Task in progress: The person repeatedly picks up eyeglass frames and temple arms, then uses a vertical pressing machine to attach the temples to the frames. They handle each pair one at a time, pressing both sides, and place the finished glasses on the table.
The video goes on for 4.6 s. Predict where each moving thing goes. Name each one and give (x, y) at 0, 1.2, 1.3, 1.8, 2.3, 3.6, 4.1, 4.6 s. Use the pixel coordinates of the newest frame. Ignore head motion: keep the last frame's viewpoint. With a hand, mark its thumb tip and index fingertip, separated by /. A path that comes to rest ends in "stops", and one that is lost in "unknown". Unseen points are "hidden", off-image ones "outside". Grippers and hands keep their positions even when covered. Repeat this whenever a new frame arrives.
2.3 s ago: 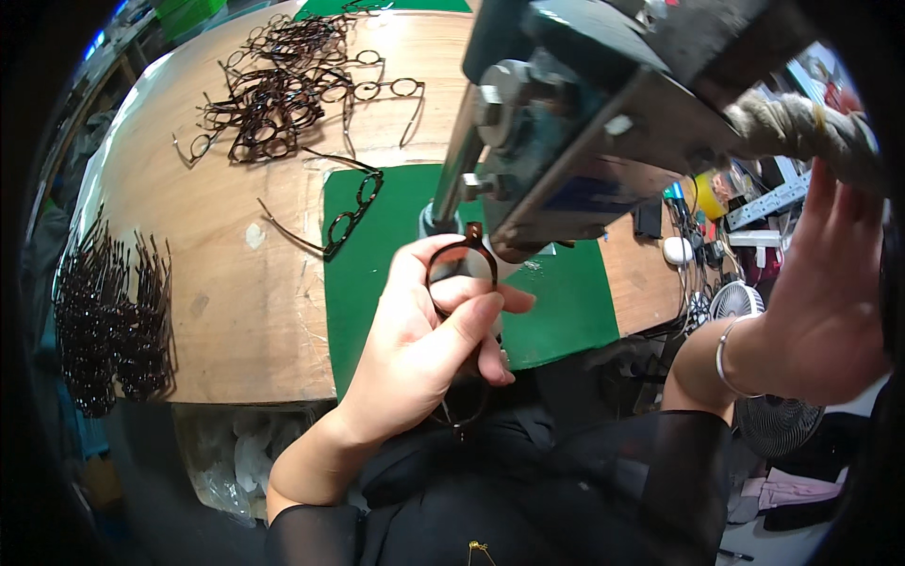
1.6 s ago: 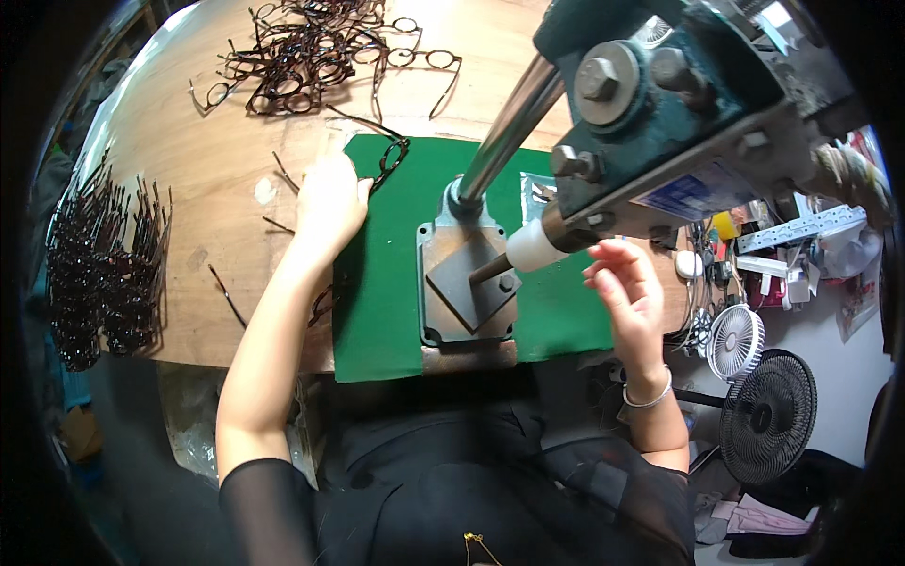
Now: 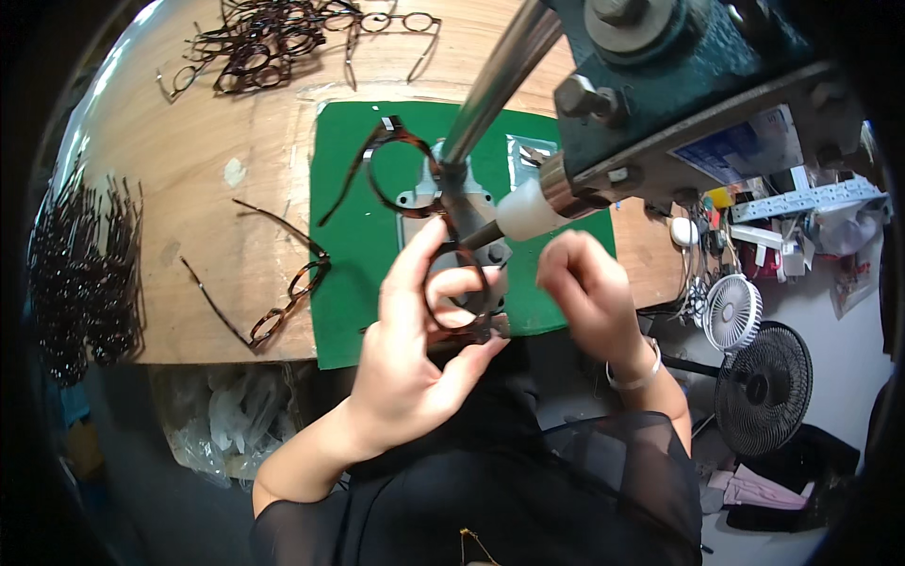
tortoiseshell round eyeglasses: (428, 226) (448, 246) (429, 224) (507, 129) (508, 119) (406, 210) (422, 260) (474, 329)
left hand: (493, 348)/(433, 220) (501, 363)/(457, 231) (504, 345)/(432, 205) (579, 249)/(516, 121) (582, 223)/(519, 129) (491, 319)/(410, 199) (474, 342)/(397, 225) (491, 339)/(490, 275)
right hand: (541, 272)/(545, 271) (517, 358)/(529, 334) (563, 326)/(572, 308) (856, 244)/(851, 219) unknown

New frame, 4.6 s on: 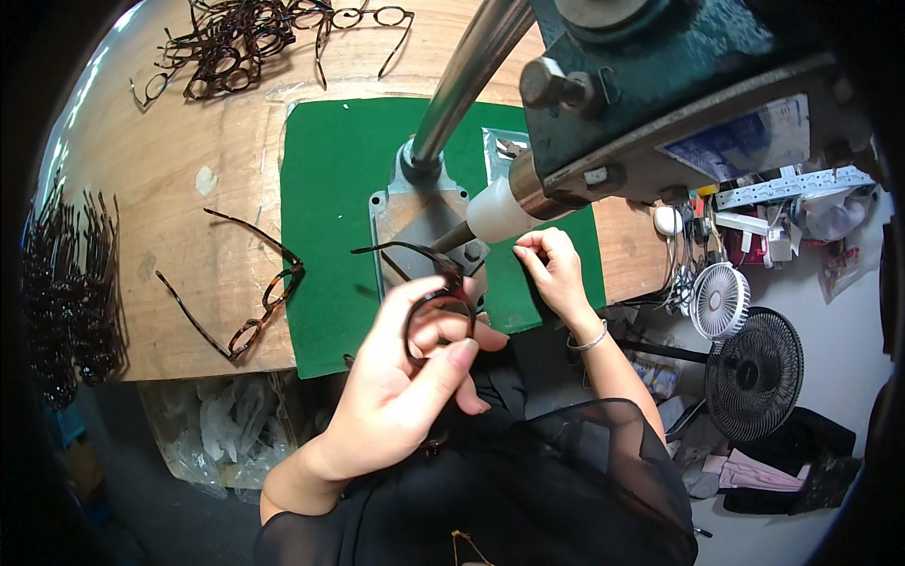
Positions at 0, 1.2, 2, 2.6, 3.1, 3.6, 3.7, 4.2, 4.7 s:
tortoiseshell round eyeglasses: (441, 340) (468, 393) (481, 295) (502, 284) (458, 309) (296, 283) (265, 289) (278, 318) (278, 318)
tangled bunch of eyeglass frames: (223, 57) (223, 57) (223, 57) (223, 57) (223, 57) (223, 57) (223, 57) (219, 42) (254, 74)
cloth-wrapped press lever: hidden hidden hidden (848, 244) hidden (847, 145) stops
left hand: (464, 345)/(460, 276) (486, 403)/(486, 328) (519, 257)/(489, 192) (534, 251)/(496, 186) (495, 247)/(483, 193) (336, 283)/(330, 261) (298, 274)/(289, 261) (231, 82)/(221, 62) (307, 109)/(305, 104)
right hand: (520, 250)/(525, 247) (492, 329)/(496, 320) (627, 225)/(636, 215) unknown

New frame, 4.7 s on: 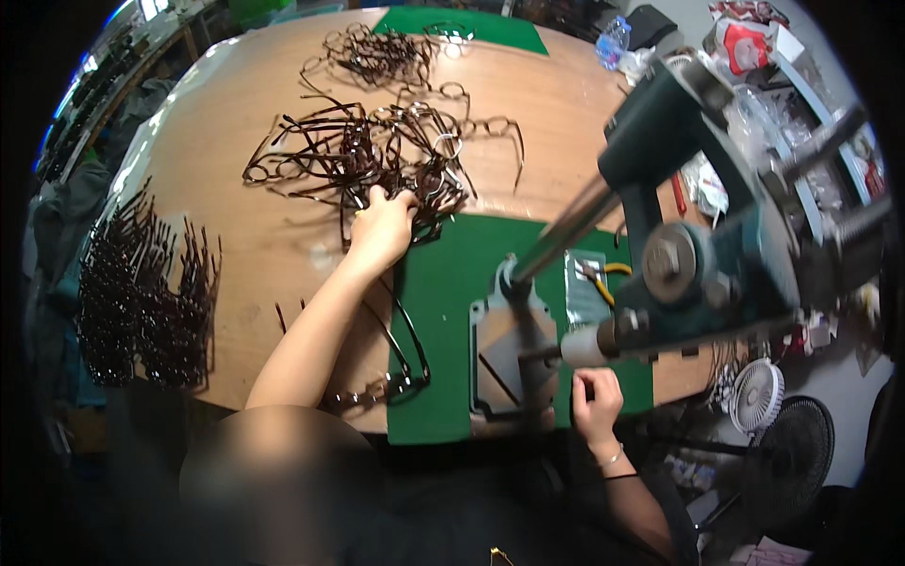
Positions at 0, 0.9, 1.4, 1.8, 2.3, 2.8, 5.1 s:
tortoiseshell round eyeglasses: hidden (400, 151) (438, 301) (446, 338) (509, 360) (521, 362) (562, 278)
tangled bunch of eyeglass frames: (365, 167) (370, 193) stops
left hand: (413, 212)/(410, 205) (388, 153)/(389, 167) (460, 405)/(425, 317) (492, 428)/(419, 327) (541, 438)/(507, 354) (535, 448)/(517, 358) (612, 350)/(574, 269)
right hand: (579, 380)/(580, 377) (578, 383)/(579, 379) (589, 364)/(593, 346) (579, 353)/(584, 351) (578, 373)/(584, 369) (546, 443)/(554, 434) unknown

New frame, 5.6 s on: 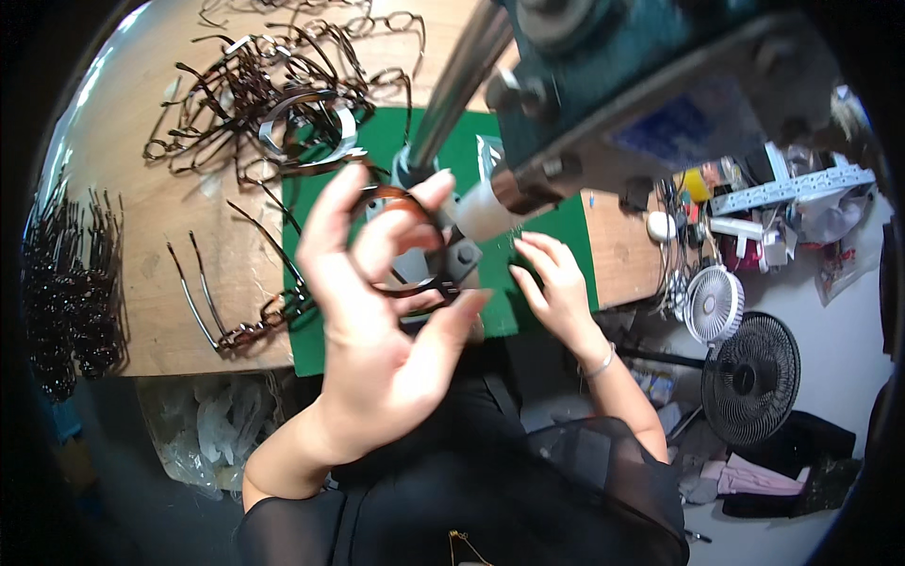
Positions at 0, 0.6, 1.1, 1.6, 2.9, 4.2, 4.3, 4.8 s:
tortoiseshell round eyeglasses: (356, 181) (352, 237) (405, 327) (453, 377) (462, 394) (479, 301) (480, 299) (452, 301)
cloth-wrapped press lever: hidden hidden hidden hidden hidden (853, 174) (841, 227) (847, 147)
left hand: (475, 286)/(363, 161) (422, 326)/(342, 219) (405, 288)/(426, 303) (463, 383)/(463, 332) (476, 407)/(482, 339) (516, 240)/(483, 192) (517, 246)/(484, 193) (488, 249)/(460, 196)
right hand: (517, 270)/(520, 245) (515, 258)/(520, 259) (510, 264)/(516, 261) (483, 326)/(491, 315) (483, 357)/(490, 341) unknown

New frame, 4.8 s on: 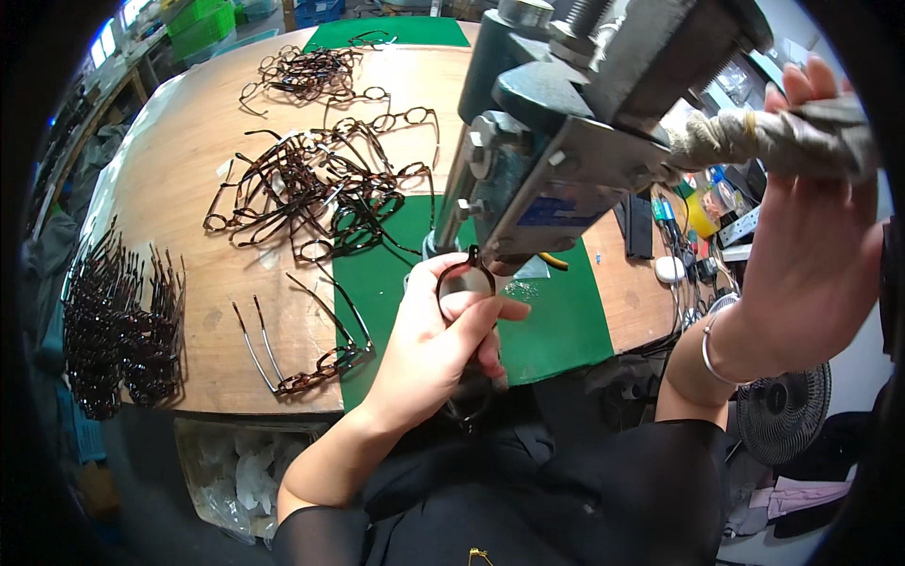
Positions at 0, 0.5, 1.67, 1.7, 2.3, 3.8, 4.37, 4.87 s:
tortoiseshell round eyeglasses: (468, 337) (406, 346) (334, 369) stops
tortoiseshell round eyeglasses: hidden hidden (342, 192) (344, 191) (369, 280) (432, 308) (443, 309) (444, 310)
left hand: (490, 299)/(472, 265) (440, 356)/(430, 318) (327, 211)/(327, 222) (324, 209)/(327, 222) (392, 349)/(326, 280) (475, 394)/(426, 303) (479, 404)/(437, 308) unknown

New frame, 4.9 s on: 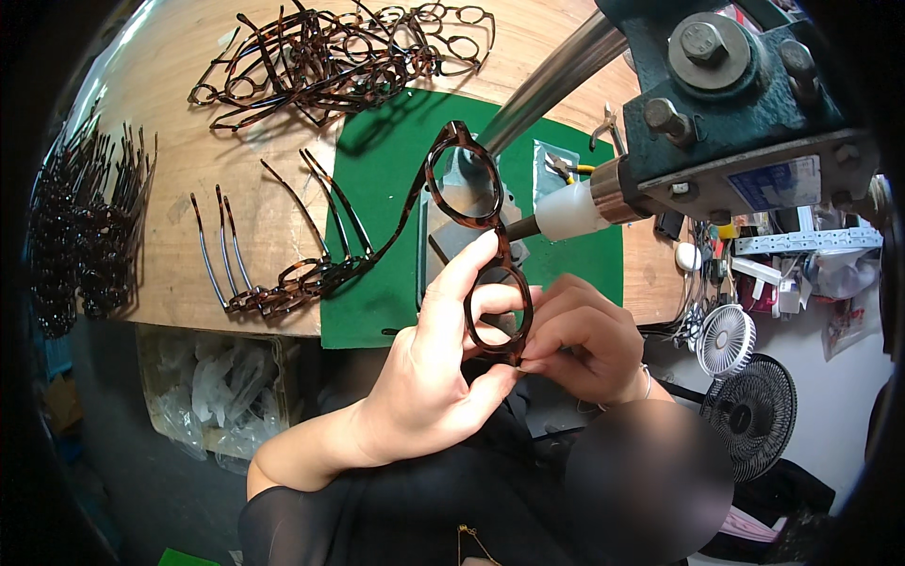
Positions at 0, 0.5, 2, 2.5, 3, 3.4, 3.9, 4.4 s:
tortoiseshell round eyeglasses: (485, 241) (487, 243) (540, 138) (547, 125) (542, 116) (445, 189) (454, 233) (495, 352)
right hand: (517, 367)/(530, 349) (516, 367)/(531, 352) (808, 276)/(800, 250) unknown

